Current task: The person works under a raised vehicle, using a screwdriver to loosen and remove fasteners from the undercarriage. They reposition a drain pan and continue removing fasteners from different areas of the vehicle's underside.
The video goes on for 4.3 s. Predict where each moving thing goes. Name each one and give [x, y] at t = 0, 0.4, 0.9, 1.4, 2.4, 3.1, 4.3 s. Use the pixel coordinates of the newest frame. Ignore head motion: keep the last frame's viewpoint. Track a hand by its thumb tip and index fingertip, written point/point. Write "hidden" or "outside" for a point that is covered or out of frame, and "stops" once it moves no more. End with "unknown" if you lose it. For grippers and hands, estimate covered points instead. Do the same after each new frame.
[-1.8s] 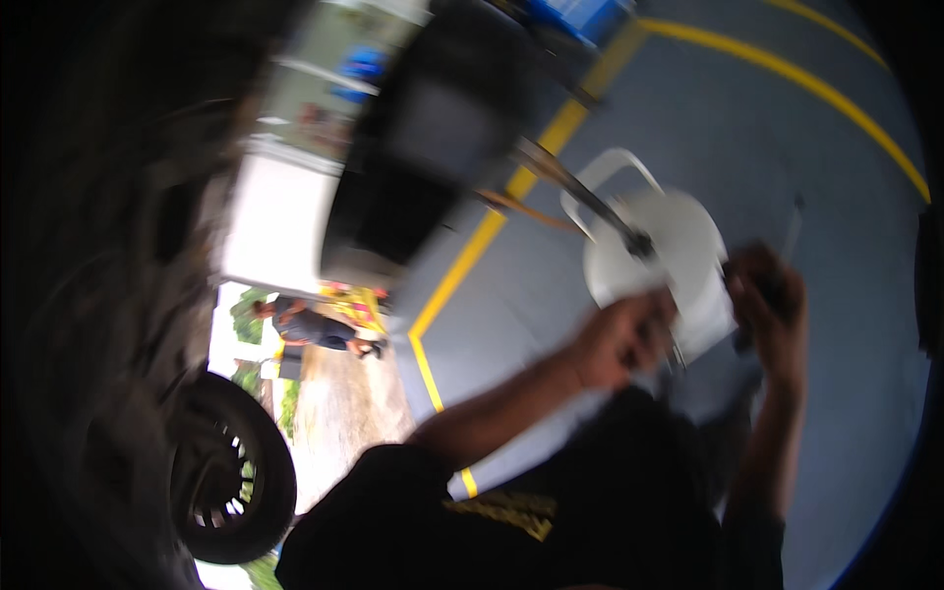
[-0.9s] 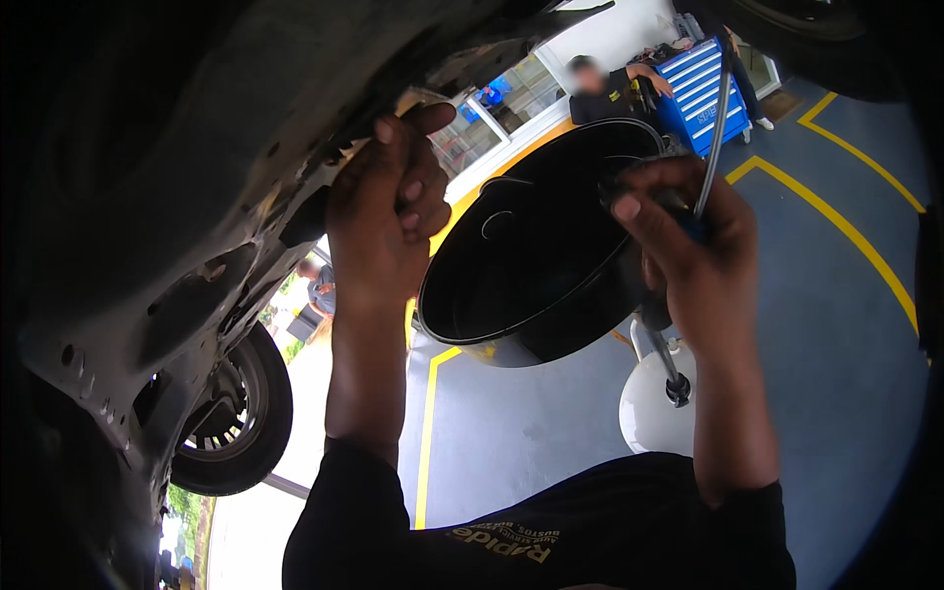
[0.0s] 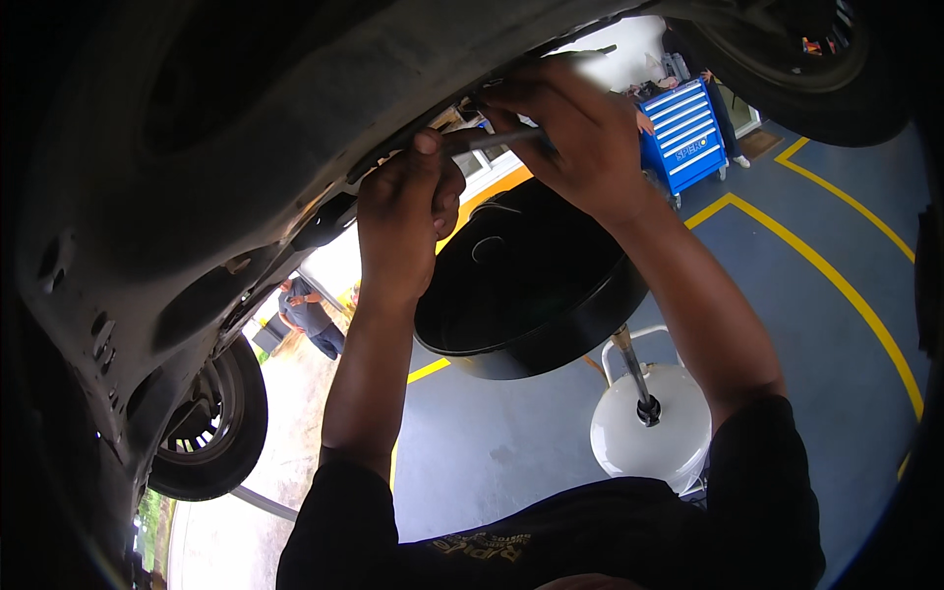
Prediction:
screwdriver with blue and black handle: [528, 136] [505, 138] [507, 125] [514, 125] [537, 127] [523, 112] [495, 119]
left hand: [425, 140]/[457, 171] [423, 136]/[454, 150] [408, 138]/[446, 135] [413, 143]/[448, 131] [411, 141]/[454, 115] [407, 136]/[457, 112] [406, 150]/[455, 121]
right hand: [502, 121]/[492, 97] [502, 121]/[495, 104] [507, 111]/[504, 98] [498, 113]/[501, 96] [471, 108]/[484, 97] [492, 117]/[501, 95] [502, 120]/[491, 96]

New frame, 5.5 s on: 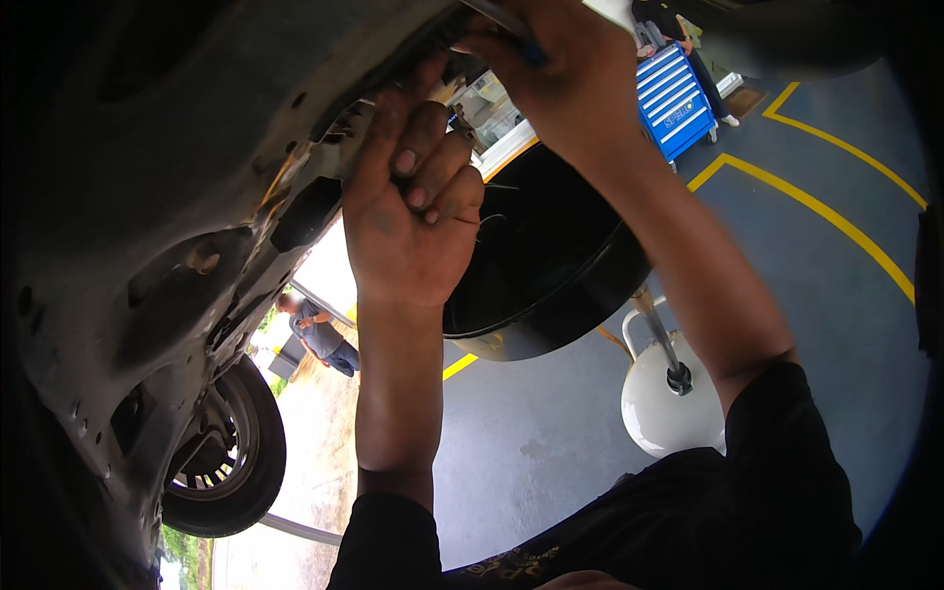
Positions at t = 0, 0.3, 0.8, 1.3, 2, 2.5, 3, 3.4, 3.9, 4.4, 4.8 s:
screwdriver with blue and black handle: [519, 37] [521, 63] [542, 58] [527, 55] [501, 107] [541, 56] [680, 114] [861, 249] [745, 313] [732, 239] [571, 122]
handful of black plastic clips: hidden hidden hidden hidden hidden hidden hidden hidden hidden [654, 317] [488, 319]
left hand: [379, 102]/[438, 64] [374, 100]/[436, 60] [382, 97]/[439, 61] [375, 100]/[433, 64] [360, 113]/[428, 77] [399, 106]/[445, 74] [477, 131]/[513, 117] [711, 240]/[755, 215] [697, 267]/[740, 253] [639, 276]/[666, 274] [470, 256]/[498, 274]
right hand: [488, 39]/[498, 31] [472, 57]/[485, 47] [475, 46]/[479, 49] [475, 35]/[469, 42] [470, 22]/[467, 35] [455, 37]/[507, 69] [623, 101]/[623, 103] [800, 285]/[805, 262] [738, 320]/[710, 301] [673, 280]/[672, 252] [510, 72]/[503, 84]

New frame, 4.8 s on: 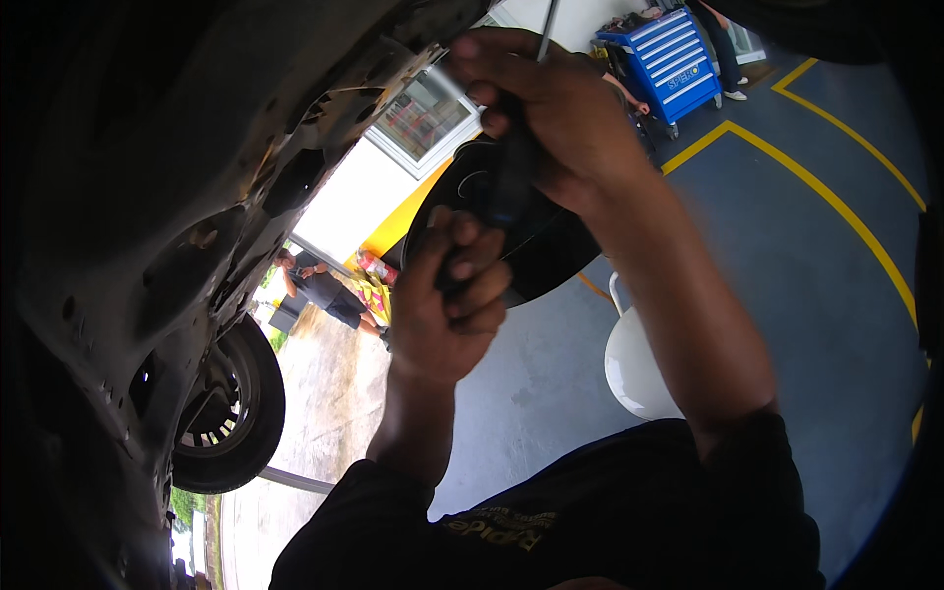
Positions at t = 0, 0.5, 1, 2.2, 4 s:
screwdriver with blue and black handle: [528, 96] [459, 91] [397, 166] [586, 441] [625, 378]
oil drainer with black pan and white tank: [652, 360] [652, 360] hidden [661, 337] [734, 238]
handful of black plastic clips: [451, 274] [386, 302] hidden hidden hidden
left hand: [437, 218]/[459, 235] [353, 253]/[383, 268] [422, 290]/[445, 332] [582, 423]/[586, 443] [616, 355]/[627, 373]
right hand: [467, 53]/[465, 61] [407, 31]/[416, 25] [449, 55]/[448, 47] [665, 261]/[667, 254] [800, 278]/[809, 265]

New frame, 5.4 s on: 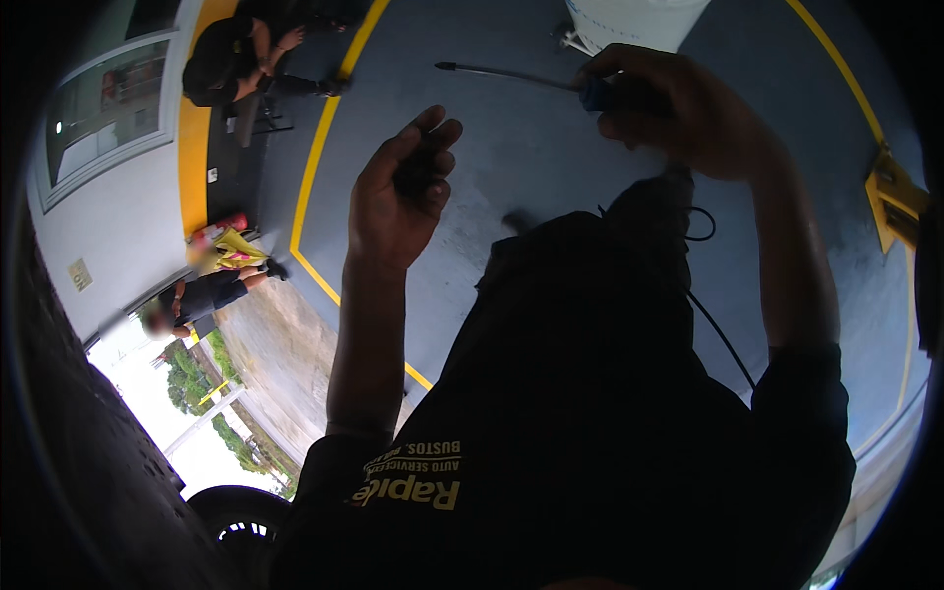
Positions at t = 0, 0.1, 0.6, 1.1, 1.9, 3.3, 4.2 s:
screwdriver with blue and black handle: [575, 90] [615, 106] [618, 57] [526, 75] [398, 110] hidden hidden
handful of black plastic clips: [416, 170] [453, 178] [466, 139] hidden hidden hidden hidden
left hand: [405, 133]/[437, 116] [448, 133]/[475, 127] [468, 86]/[499, 90] [390, 59]/[430, 61] [259, 126]/[286, 131] unknown
right hand: [613, 124]/[591, 86] [637, 137]/[624, 101] [632, 91]/[625, 63] [553, 110]/[531, 67] [446, 135]/[393, 70] unknown

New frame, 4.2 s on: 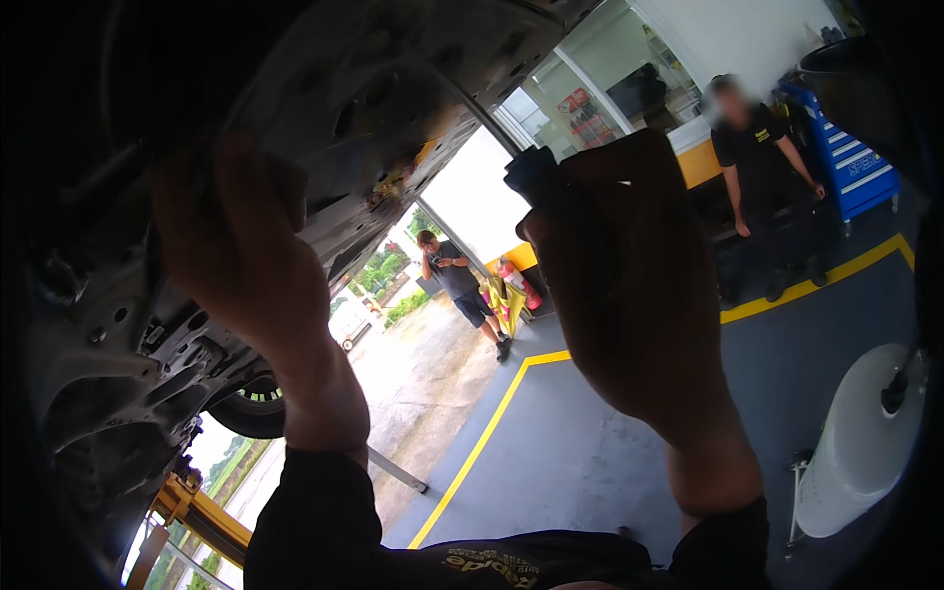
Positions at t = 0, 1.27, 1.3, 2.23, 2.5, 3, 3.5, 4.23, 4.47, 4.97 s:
screwdriver with blue and black handle: [524, 159] [561, 156] [566, 151] [617, 144] [587, 181] [623, 132] [600, 131] [624, 88] [614, 96] [689, 175]
left hand: [232, 152]/[215, 133] [289, 171]/[283, 139] [290, 173]/[286, 141] [345, 175]/[324, 138] [334, 180]/[316, 139] [332, 180]/[312, 138] [333, 169]/[267, 72] outside outside outside
right hand: [539, 230]/[549, 170] [587, 197]/[585, 177] [586, 197]/[584, 176] [654, 183]/[656, 180] [612, 234]/[618, 241] [652, 161]/[656, 149] [636, 172]/[637, 143] [648, 123]/[649, 108] [649, 129]/[652, 107] [703, 229]/[705, 206]

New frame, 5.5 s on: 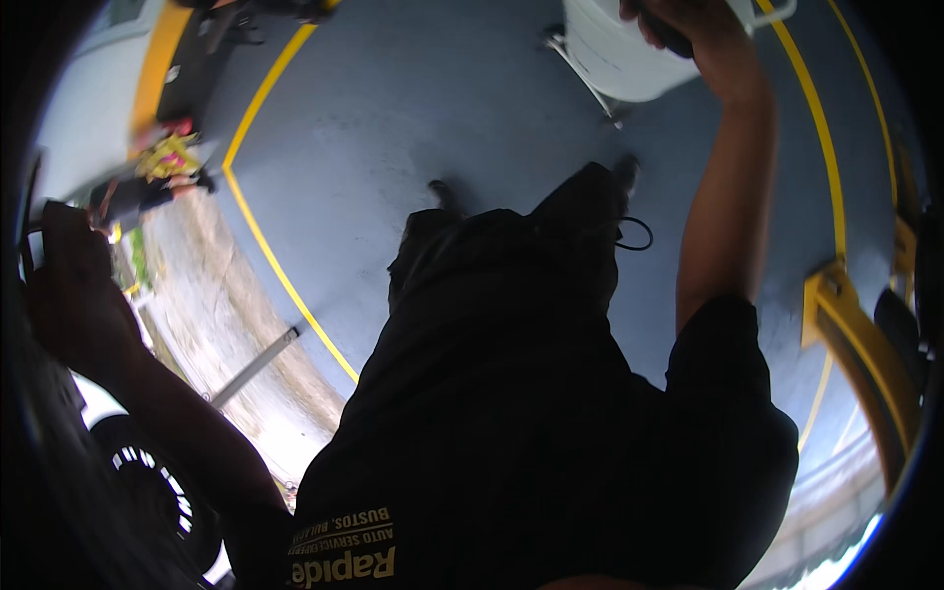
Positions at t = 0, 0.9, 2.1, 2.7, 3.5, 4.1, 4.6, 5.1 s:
screwdriver with blue and black handle: [656, 22] [670, 277] [723, 237] [662, 129] [276, 104] hidden hidden hidden
left hand: [68, 241]/[76, 212] [654, 136]/[647, 137] [719, 171]/[717, 182] [592, 72]/[605, 92] [136, 124]/[193, 118] unknown
right hand: outside/[643, 9] [670, 286]/[678, 280] [717, 248]/[725, 243] [660, 152]/[673, 131] [305, 126]/[286, 76] unknown

